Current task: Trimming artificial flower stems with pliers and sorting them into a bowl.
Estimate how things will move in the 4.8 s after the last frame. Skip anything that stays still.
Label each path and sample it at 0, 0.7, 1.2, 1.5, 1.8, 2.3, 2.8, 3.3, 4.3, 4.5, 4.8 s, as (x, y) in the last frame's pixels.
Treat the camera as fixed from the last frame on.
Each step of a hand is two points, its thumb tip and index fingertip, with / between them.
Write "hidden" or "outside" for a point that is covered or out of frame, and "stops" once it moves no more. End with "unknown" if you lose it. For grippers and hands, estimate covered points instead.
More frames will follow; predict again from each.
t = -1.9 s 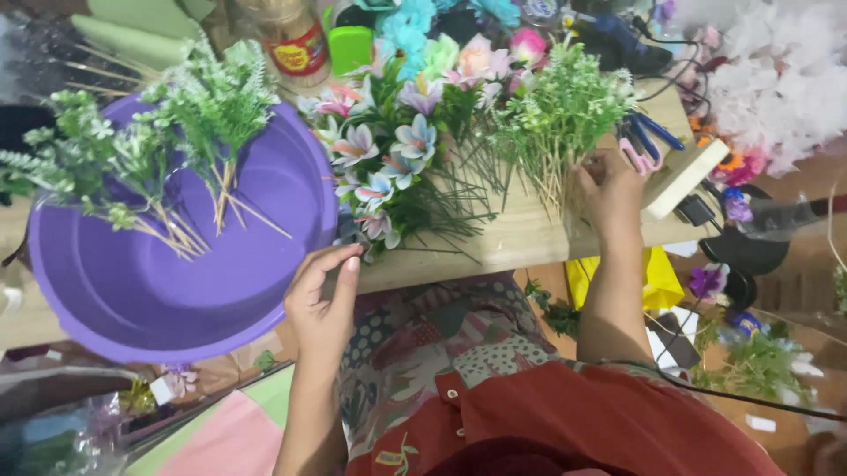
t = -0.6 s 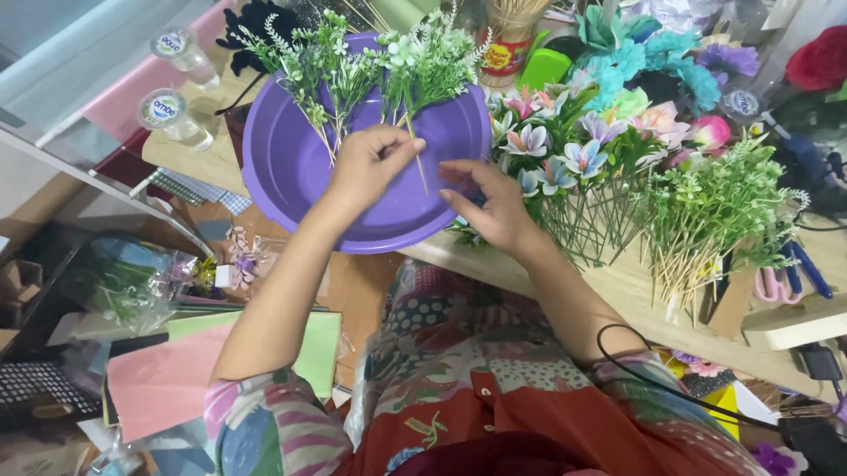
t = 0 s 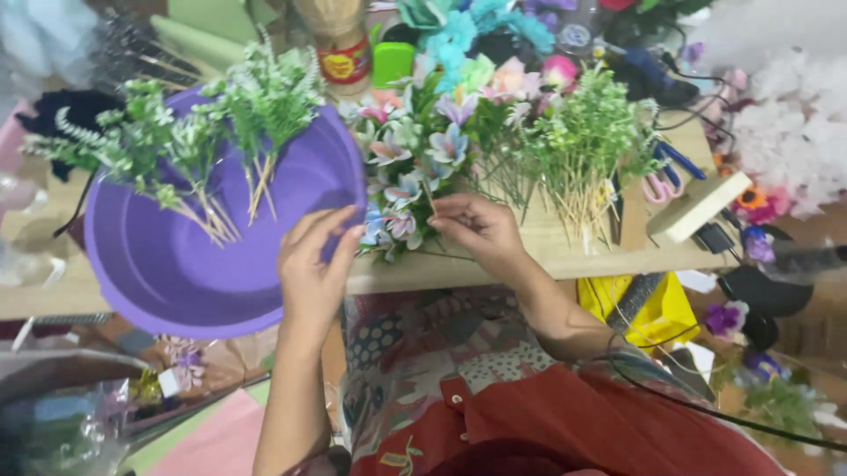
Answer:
green sprig with pale blossoms on a skewer: (421, 152) (582, 153) hidden hidden hidden hidden hidden hidden hidden hidden hidden
green fern sprig on a skewer: hidden hidden hidden (244, 142) (233, 143) (313, 154) (538, 146) (594, 146) hidden hidden hidden
feathery green sprig on a skewer: hidden hidden hidden hidden hidden hidden hidden hidden (242, 131) (212, 116) (321, 163)
left hand: (361, 228)/(354, 207) (329, 237)/(329, 233) (258, 199)/(248, 198) (259, 189)/(249, 189) (253, 180)/(252, 182) (352, 245)/(352, 237) (428, 255)/(423, 236) (384, 255)/(388, 248) (247, 175)/(250, 175) (232, 166)/(232, 164) (361, 230)/(363, 226)
right hand: (435, 223)/(434, 199) (572, 192)/(584, 173) (489, 184)/(494, 172) (376, 240)/(371, 230) (369, 240)/(363, 234) (368, 249)/(357, 228) (507, 201)/(514, 186) (593, 181)/(605, 176) (411, 219)/(413, 215) (403, 226)/(403, 223) (384, 251)/(380, 230)

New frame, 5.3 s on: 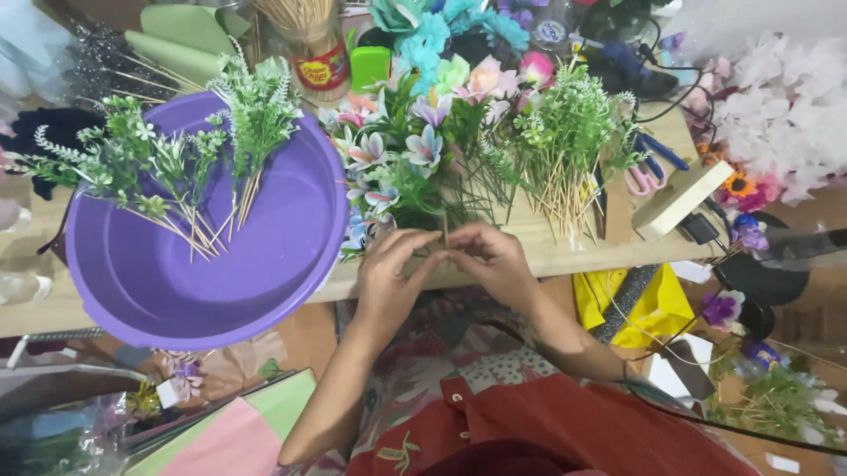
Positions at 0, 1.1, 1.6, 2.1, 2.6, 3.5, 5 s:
feathery green sprig on a skewer: (423, 196) (591, 139) hidden hidden hidden hidden hidden
leafy sprig with white tip on a skewer: hidden hidden hidden hidden hidden (180, 128) (407, 183)
left hand: (443, 254)/(440, 237) (381, 256)/(388, 249) (371, 264)/(378, 257) (368, 267)/(373, 261) (295, 240)/(296, 232) (205, 166)/(205, 162) (418, 226)/(424, 224)
right hand: (442, 255)/(443, 236) (593, 180)/(603, 165) (527, 202)/(529, 190) (552, 182)/(557, 173) (555, 167)/(555, 166) (369, 208)/(369, 201) (427, 258)/(424, 250)

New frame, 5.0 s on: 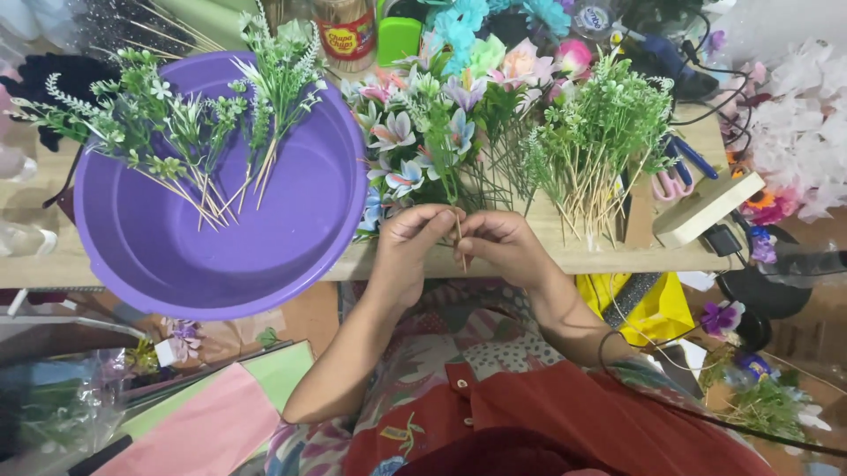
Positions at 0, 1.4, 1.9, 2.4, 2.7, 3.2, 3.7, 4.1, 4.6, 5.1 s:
leafy sprig with white tip on a skewer: (443, 165) (465, 177) (607, 130) (622, 141) hidden hidden hidden hidden hidden hidden
green sprig with white flowers on a skewer: hidden hidden hidden hidden hidden (259, 111) (222, 89) (335, 142) (592, 128) (603, 132)
left hand: (452, 211)/(457, 210) (479, 233)/(479, 240) (484, 236)/(486, 216) (472, 231)/(479, 226) (393, 239)/(398, 229) (259, 158)/(261, 162) (251, 146)/(249, 143) (374, 208)/(369, 208) (433, 223)/(439, 206) (414, 230)/(420, 221)
right hand: (454, 245)/(451, 236) (463, 256)/(462, 259) (557, 199)/(559, 183) (607, 176)/(637, 154) (612, 146)/(625, 128) (322, 249)/(310, 238) (360, 221)/(346, 215) (381, 226)/(372, 208) (559, 189)/(564, 179) (587, 175)/(603, 167)

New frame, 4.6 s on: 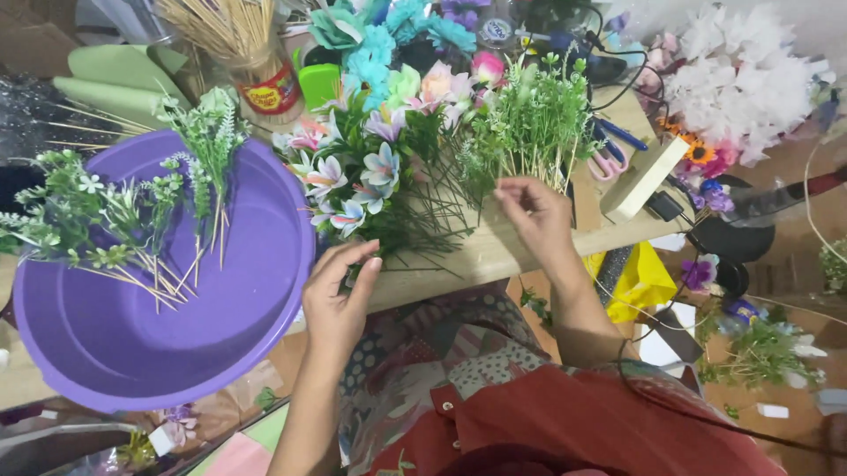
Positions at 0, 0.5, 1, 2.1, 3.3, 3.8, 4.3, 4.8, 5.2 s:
branching white-tipped sprig on a skewer: hidden hidden (193, 180) (201, 197) (492, 136) hidden hidden hidden hidden
slender green sprig on a skewer: hidden hidden hidden hidden (167, 200) (204, 166) (170, 168) (227, 173) (398, 175)
left hand: (375, 258)/(377, 241) (358, 269)/(362, 259) (209, 230)/(199, 228) (310, 259)/(310, 244) (250, 271)/(248, 256) (230, 223)/(224, 225) (204, 232)/(205, 224) (280, 274)/(281, 258) (404, 264)/(409, 259)
right hand: (495, 195)/(498, 184) (520, 174)/(532, 164) (284, 244)/(273, 237) (315, 274)/(304, 238) (443, 167)/(442, 154) (269, 298)/(257, 296) (277, 290)/(267, 287) (300, 270)/(285, 243) (395, 253)/(401, 238)

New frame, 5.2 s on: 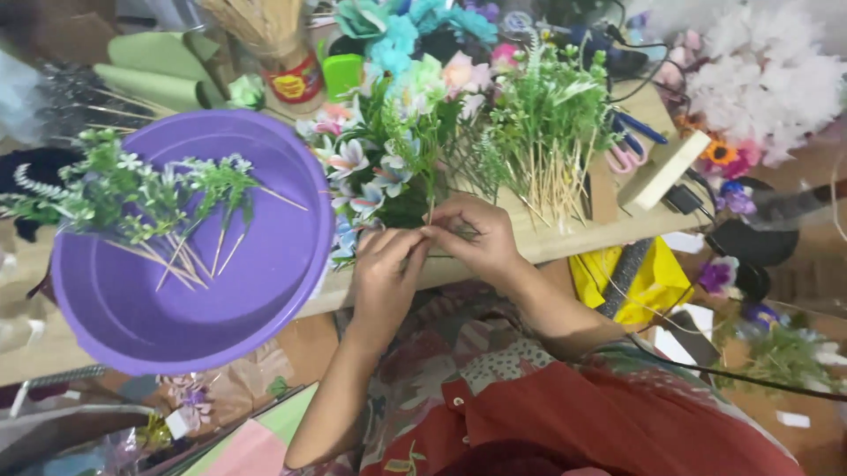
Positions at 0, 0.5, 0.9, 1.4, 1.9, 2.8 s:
slender green sprig on a skewer: (426, 152) (562, 118) (521, 118) hidden hidden hidden
white-tipped fern sprig on a skewer: (245, 182) (245, 182) (245, 182) (242, 187) (192, 179) (258, 181)
left hand: (428, 240)/(433, 235) (429, 253)/(432, 242) (290, 249)/(293, 242) (268, 202)/(273, 193) (227, 202)/(230, 190) (297, 254)/(280, 234)
right hand: (420, 229)/(425, 215) (548, 163)/(557, 148) (532, 141)/(540, 135) (298, 280)/(281, 267) (305, 284)/(288, 266) (317, 269)/(307, 257)

